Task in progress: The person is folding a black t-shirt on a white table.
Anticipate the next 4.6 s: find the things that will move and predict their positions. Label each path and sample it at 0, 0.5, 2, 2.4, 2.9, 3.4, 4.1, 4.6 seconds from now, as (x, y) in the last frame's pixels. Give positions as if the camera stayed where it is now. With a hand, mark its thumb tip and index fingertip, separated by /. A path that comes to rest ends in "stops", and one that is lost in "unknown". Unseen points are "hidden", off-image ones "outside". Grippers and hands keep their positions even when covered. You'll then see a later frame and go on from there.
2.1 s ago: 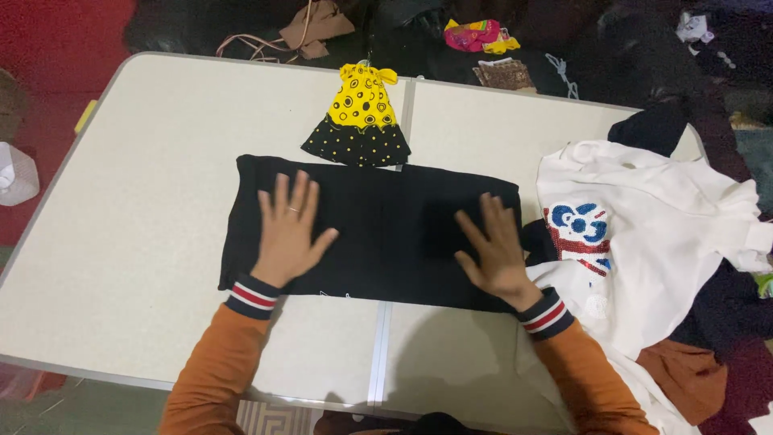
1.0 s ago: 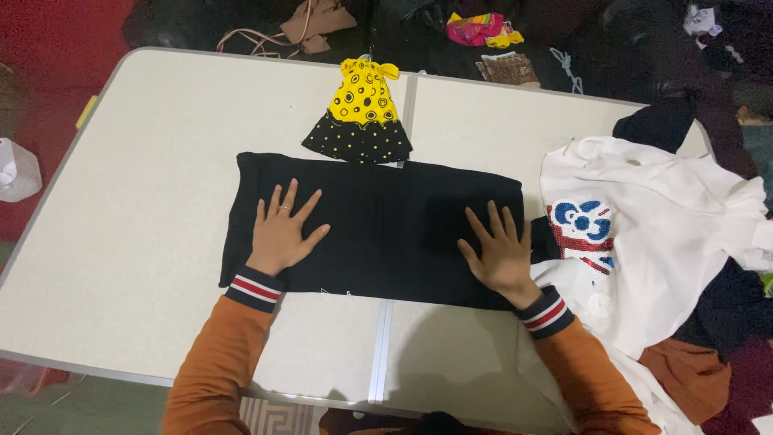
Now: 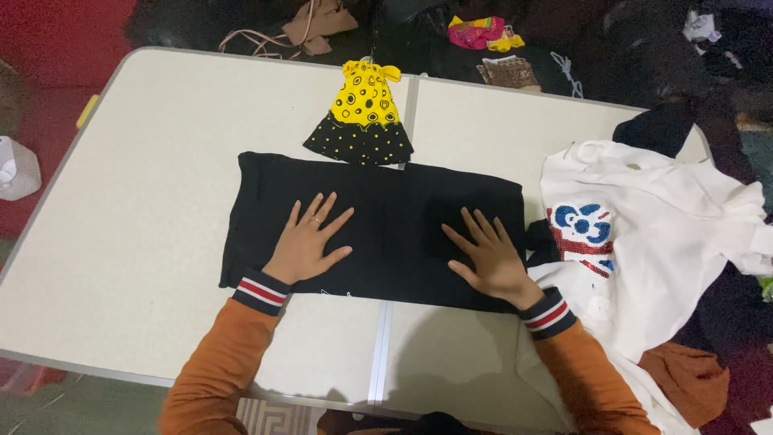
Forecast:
left hand: (351, 250)/(353, 210) (349, 247)/(348, 208) (352, 251)/(353, 210) (351, 252)/(348, 209) (330, 226)/(315, 192) (318, 218)/(301, 187) (360, 258)/(361, 215) (352, 249)/(348, 207)
right hand: (448, 263)/(444, 227) (447, 261)/(443, 226) (454, 259)/(448, 226) (455, 256)/(452, 221) (468, 242)/(472, 211) (476, 232)/(499, 205) (449, 264)/(443, 231) (452, 262)/(447, 227)

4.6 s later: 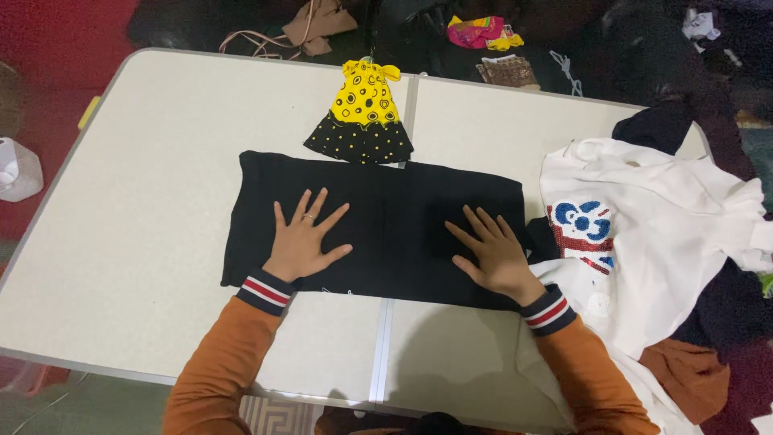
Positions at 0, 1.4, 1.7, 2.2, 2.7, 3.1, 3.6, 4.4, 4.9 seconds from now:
left hand: (352, 248)/(348, 206) (326, 220)/(298, 188) (341, 232)/(318, 180) (358, 254)/(358, 211) (352, 248)/(344, 205) (344, 246)/(331, 197) (333, 227)/(298, 188) (363, 258)/(364, 217) (345, 242)/(341, 203)
right hand: (452, 259)/(446, 226) (498, 225)/(526, 199) (477, 238)/(492, 191) (455, 254)/(451, 218) (457, 252)/(463, 212) (471, 241)/(479, 205) (484, 228)/(512, 198) (458, 253)/(455, 219) (467, 244)/(473, 210)

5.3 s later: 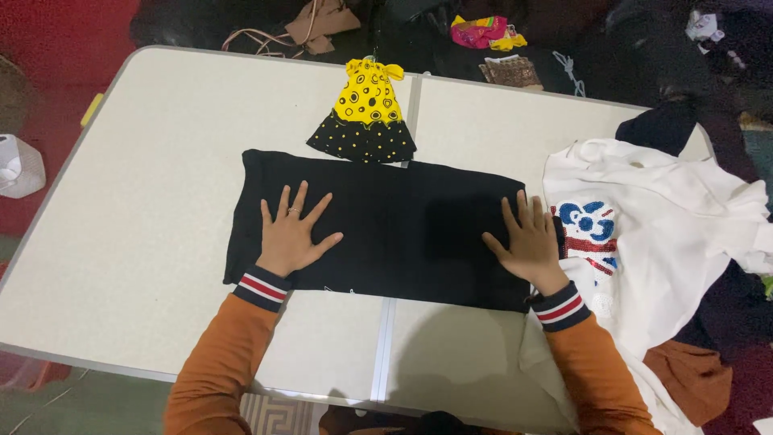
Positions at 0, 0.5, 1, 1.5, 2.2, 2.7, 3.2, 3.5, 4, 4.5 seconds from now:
left hand: (341, 235)/(329, 195) (337, 224)/(298, 185) (357, 249)/(350, 206) (355, 263)/(344, 206) (326, 228)/(306, 187) (351, 240)/(333, 193) (358, 250)/(351, 207) (361, 261)/(363, 216) (362, 273)/(374, 233) (375, 298)/(387, 241)
right hand: (482, 234)/(501, 202) (489, 227)/(514, 191) (468, 250)/(466, 215) (468, 251)/(467, 214) (481, 234)/(501, 201) (481, 232)/(498, 195) (468, 240)/(474, 210) stops

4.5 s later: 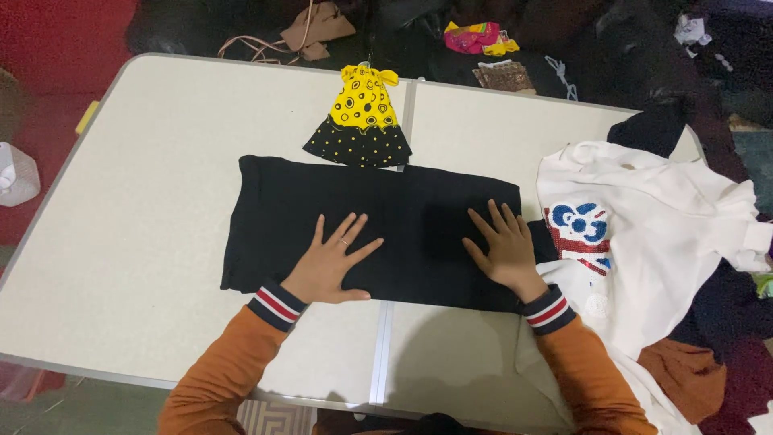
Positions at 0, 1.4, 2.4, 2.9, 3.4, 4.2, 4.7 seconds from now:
black t-shirt: (377, 234) (377, 234) (377, 234) (381, 229) (403, 236) (418, 235) (389, 236)
left hand: (372, 300)/(383, 244) (346, 247)/(332, 202) (406, 319)/(405, 264) (411, 328)/(414, 274) (434, 350)/(433, 288) (463, 385)/(464, 316) (461, 386)/(464, 321)
right hand: (464, 240)/(470, 211) (468, 242)/(475, 209) (499, 254)/(526, 276) (497, 245)/(528, 204) (534, 240)/(541, 202) (508, 208)/(532, 147) (334, 241)/(331, 201)

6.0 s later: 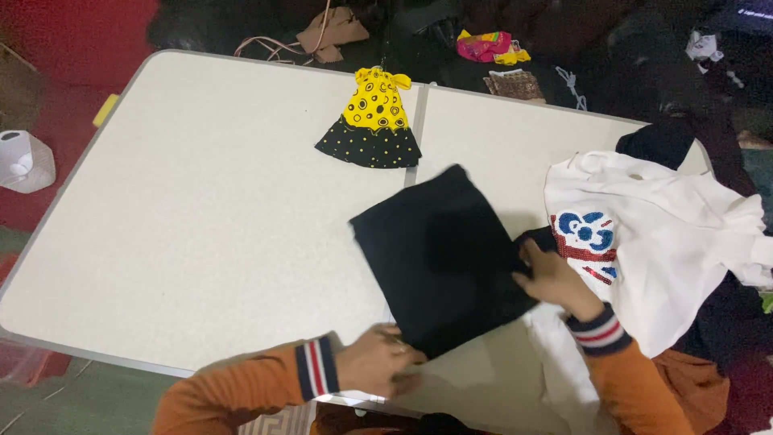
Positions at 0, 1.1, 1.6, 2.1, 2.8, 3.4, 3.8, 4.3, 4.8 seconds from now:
black t-shirt: (443, 260) (442, 257) (443, 257) (444, 258) (443, 257) (447, 244) (446, 244) (443, 245) (435, 244)
left hand: (418, 384)/(423, 361) (396, 211)/(387, 193) (398, 213)/(393, 192) (395, 208)/(389, 199) (396, 207)/(392, 200) (391, 188)/(389, 186) (390, 191)/(375, 187) (390, 186)/(382, 177) (418, 205)/(420, 183)
right hand: (515, 277)/(520, 261) (484, 212)/(500, 207) (484, 218)/(504, 211) (483, 217)/(500, 204) (491, 223)/(501, 211) (491, 199)/(500, 192) (487, 198)/(504, 189) (488, 205)/(505, 179) (462, 209)/(468, 179)

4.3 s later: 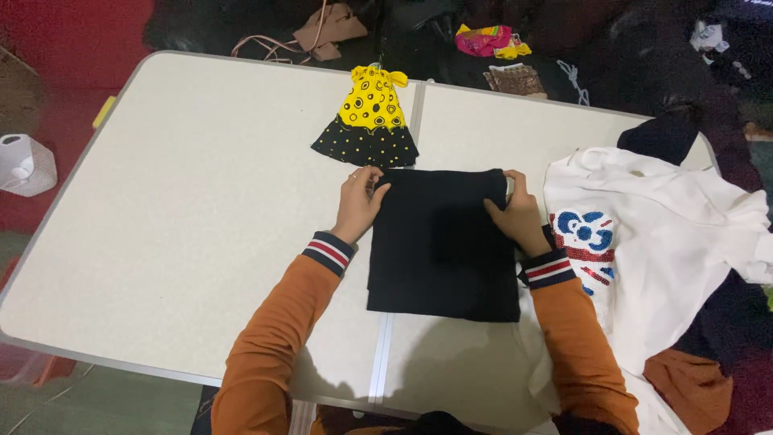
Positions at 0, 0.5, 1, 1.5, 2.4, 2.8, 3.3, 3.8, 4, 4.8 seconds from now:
left hand: (388, 185)/(381, 176) (417, 204)/(418, 182) (435, 246)/(433, 199) (400, 208)/(384, 172) (440, 269)/(431, 212) (426, 292)/(421, 217) (389, 318)/(410, 229) (436, 310)/(437, 240) (432, 323)/(440, 242) (399, 249)/(396, 197)
right hand: (488, 202)/(505, 176) (461, 208)/(467, 177) (436, 235)/(437, 200) (480, 202)/(499, 170) (427, 247)/(432, 205) (452, 222)/(466, 186) (484, 208)/(508, 182) (413, 278)/(415, 231) (413, 280)/(416, 230) (459, 229)/(466, 193)

